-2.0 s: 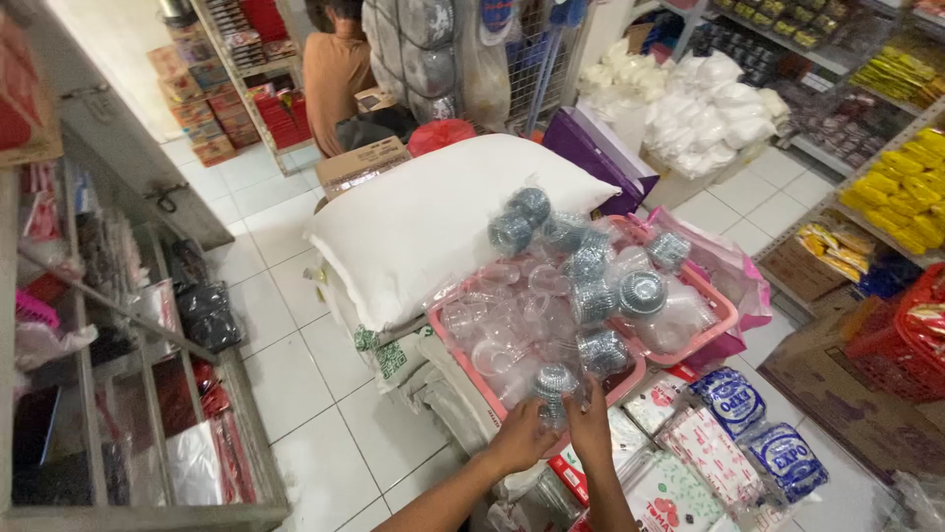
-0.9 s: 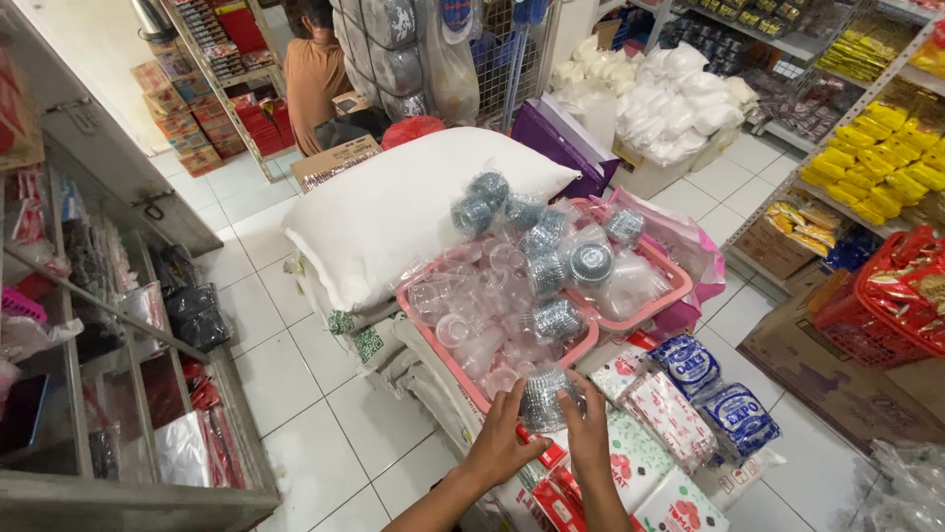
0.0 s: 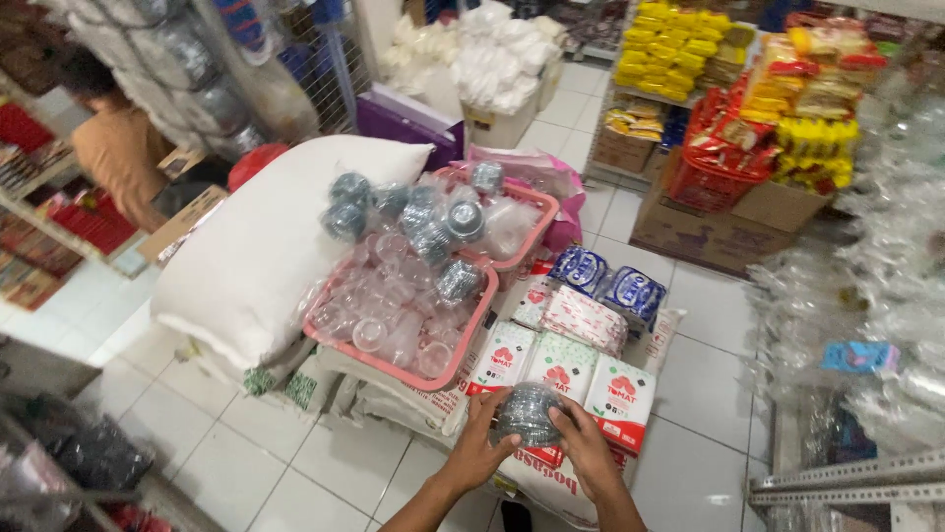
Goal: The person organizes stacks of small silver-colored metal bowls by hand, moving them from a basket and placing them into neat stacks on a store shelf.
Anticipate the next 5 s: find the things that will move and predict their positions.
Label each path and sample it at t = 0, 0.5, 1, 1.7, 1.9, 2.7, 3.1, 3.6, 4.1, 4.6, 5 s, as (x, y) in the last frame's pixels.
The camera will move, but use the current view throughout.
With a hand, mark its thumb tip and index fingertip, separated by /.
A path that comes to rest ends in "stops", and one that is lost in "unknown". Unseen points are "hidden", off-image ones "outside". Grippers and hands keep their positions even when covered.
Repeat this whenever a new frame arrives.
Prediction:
wrapped stack of small silver bowls: (529, 415) outside outside outside outside hidden hidden hidden hidden hidden hidden
left hand: (520, 438)/(508, 391) (502, 511)/(521, 507) outside outside outside unknown
right hand: (555, 409)/(549, 399) (546, 531)/(544, 509) outside outside outside unknown

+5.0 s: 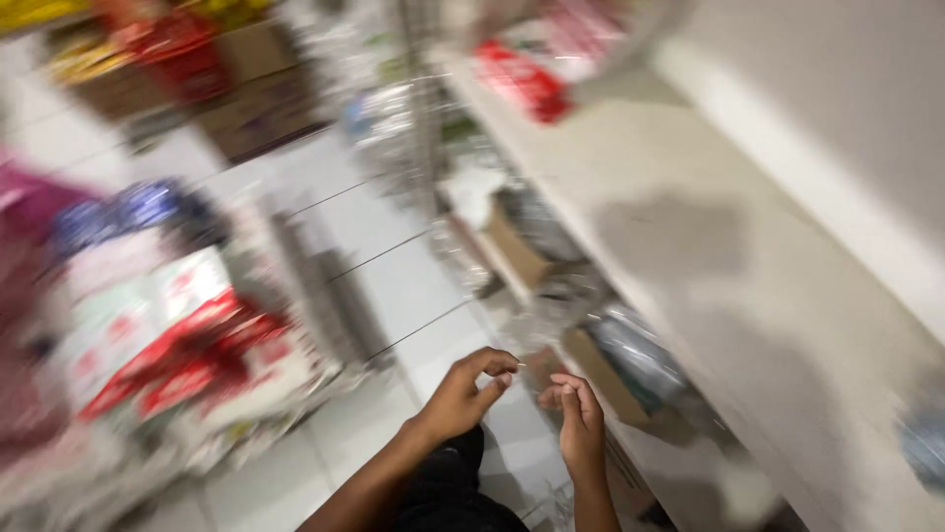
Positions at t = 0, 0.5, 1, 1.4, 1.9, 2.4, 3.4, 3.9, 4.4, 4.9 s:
left hand: (510, 381)/(514, 367) (245, 445)/(249, 431) outside outside outside outside outside outside outside outside
right hand: (569, 386)/(553, 381) (335, 362)/(331, 380) (106, 431)/(104, 446) outside outside outside outside outside outside/(52, 481) outside

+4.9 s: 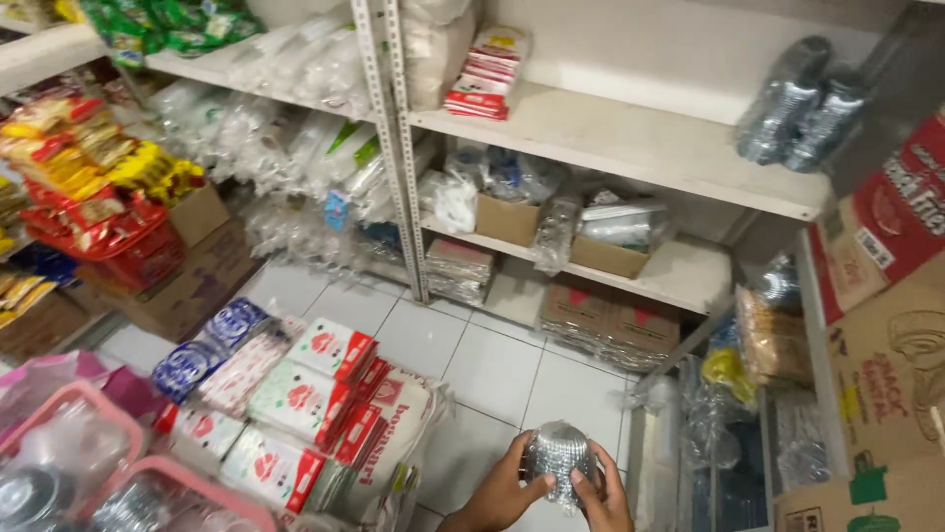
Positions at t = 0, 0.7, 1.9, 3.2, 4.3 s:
wrapped stack of small silver bowls: (560, 461) (573, 343) (667, 209) hidden hidden
left hand: (550, 479)/(541, 437) (558, 351)/(556, 318) (659, 209)/(657, 189) (790, 48)/(793, 25) (593, 198)/(589, 192)
right hand: (579, 473)/(589, 447) (582, 365)/(599, 355) (675, 215)/(695, 214) (804, 88)/(815, 81) (629, 181)/(619, 187)

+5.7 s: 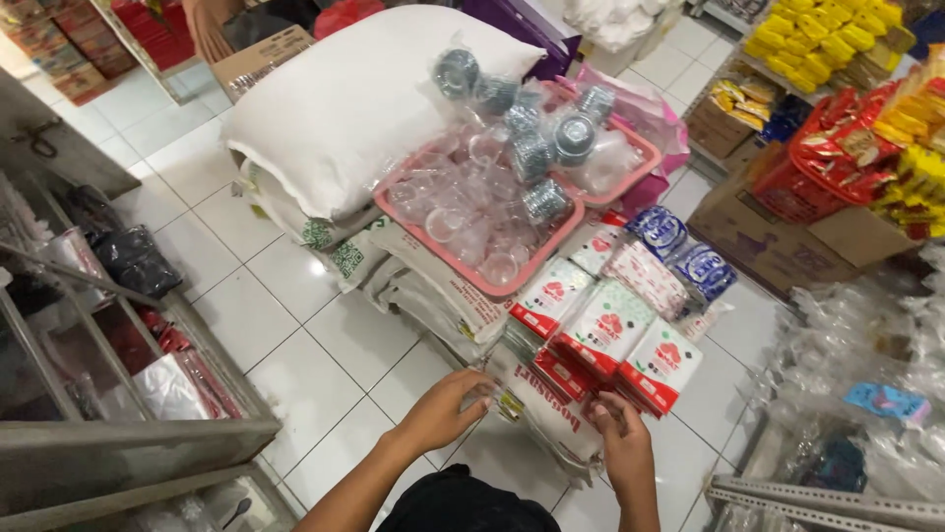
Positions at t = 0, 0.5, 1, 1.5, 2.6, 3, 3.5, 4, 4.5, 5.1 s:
wrapped stack of small silver bowls: (456, 72) (456, 72) (456, 72) (456, 72) (447, 54) (434, 45) (413, 60) (420, 34) (474, 160) (554, 479)
left hand: (485, 407)/(492, 389) (463, 305)/(465, 294) (417, 188)/(414, 180) (424, 75)/(425, 62) (401, 59)/(404, 58) (400, 61)/(404, 61) (406, 77)/(401, 58) (395, 39)/(392, 28) (473, 141)/(487, 135) (569, 475)/(597, 467)
right hand: (600, 409)/(599, 396) (529, 293)/(523, 287) (499, 186)/(494, 181) (450, 50)/(458, 42) (460, 44)/(459, 55) (446, 37)/(448, 42) (420, 58)/(434, 57) (450, 56)/(445, 61) (489, 174)/(502, 178) (562, 520)/(527, 506)

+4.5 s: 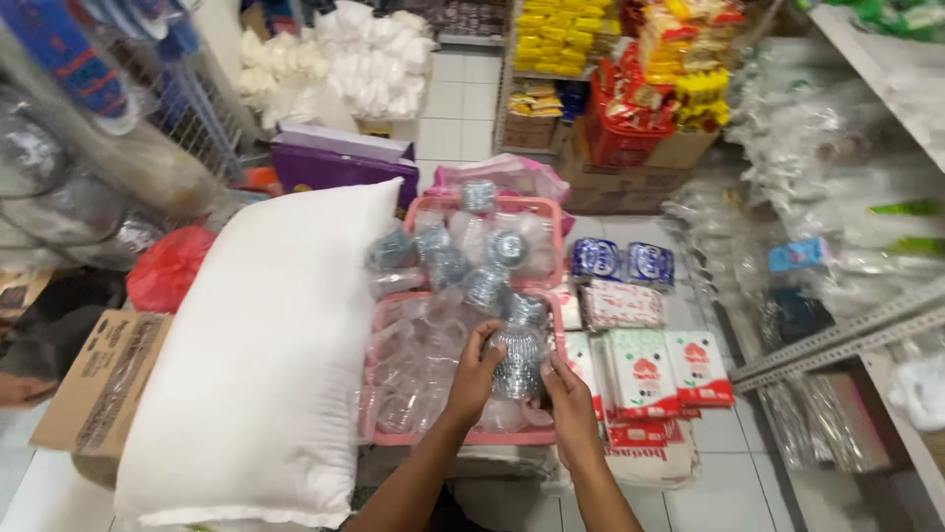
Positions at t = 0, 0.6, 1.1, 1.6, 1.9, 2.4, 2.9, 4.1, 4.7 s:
wrapped stack of small silver bowls: (515, 362) outside outside outside outside outside outside outside hidden
left hand: (500, 345)/(501, 326) outside outside outside outside outside outside outside outside
right hand: (546, 369)/(541, 352) outside outside outside outside outside outside outside outside

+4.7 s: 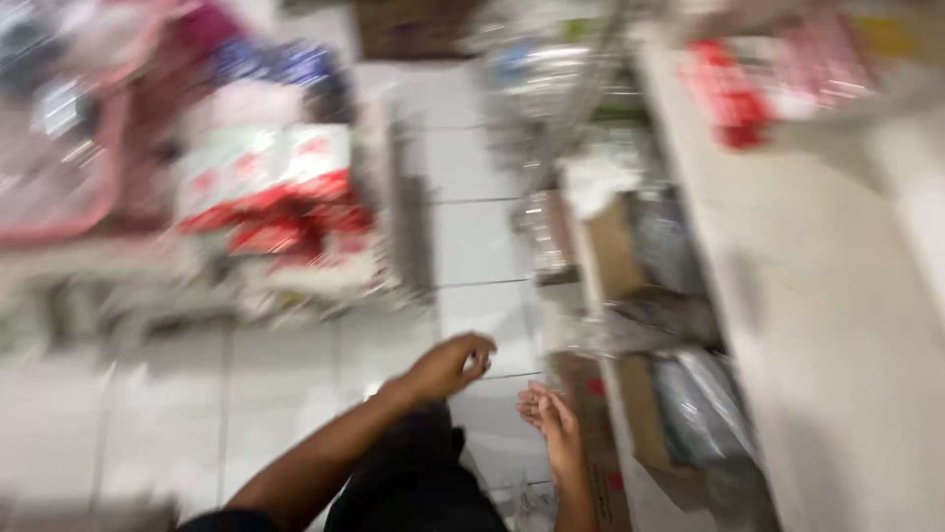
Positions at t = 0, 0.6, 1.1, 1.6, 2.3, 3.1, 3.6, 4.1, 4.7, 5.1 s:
wrapped stack of small silver bowls: hidden (30, 96) (30, 96) (30, 96) (29, 86) (44, 111) (84, 168) (137, 209) (287, 360) (333, 417)
left hand: (483, 367)/(492, 353) (224, 367)/(230, 351) (39, 335)/(44, 321) outside outside outside outside (32, 190)/(40, 165) (197, 328)/(230, 315) (304, 383)/(326, 387)
right hand: (547, 398)/(531, 387) (306, 312)/(304, 310) (110, 301)/(116, 302) (46, 187)/(49, 186) (13, 87)/(33, 74) (57, 107)/(80, 105) (93, 126)/(111, 130) (153, 169)/(167, 172) (311, 385)/(331, 361) (305, 436)/(356, 436)

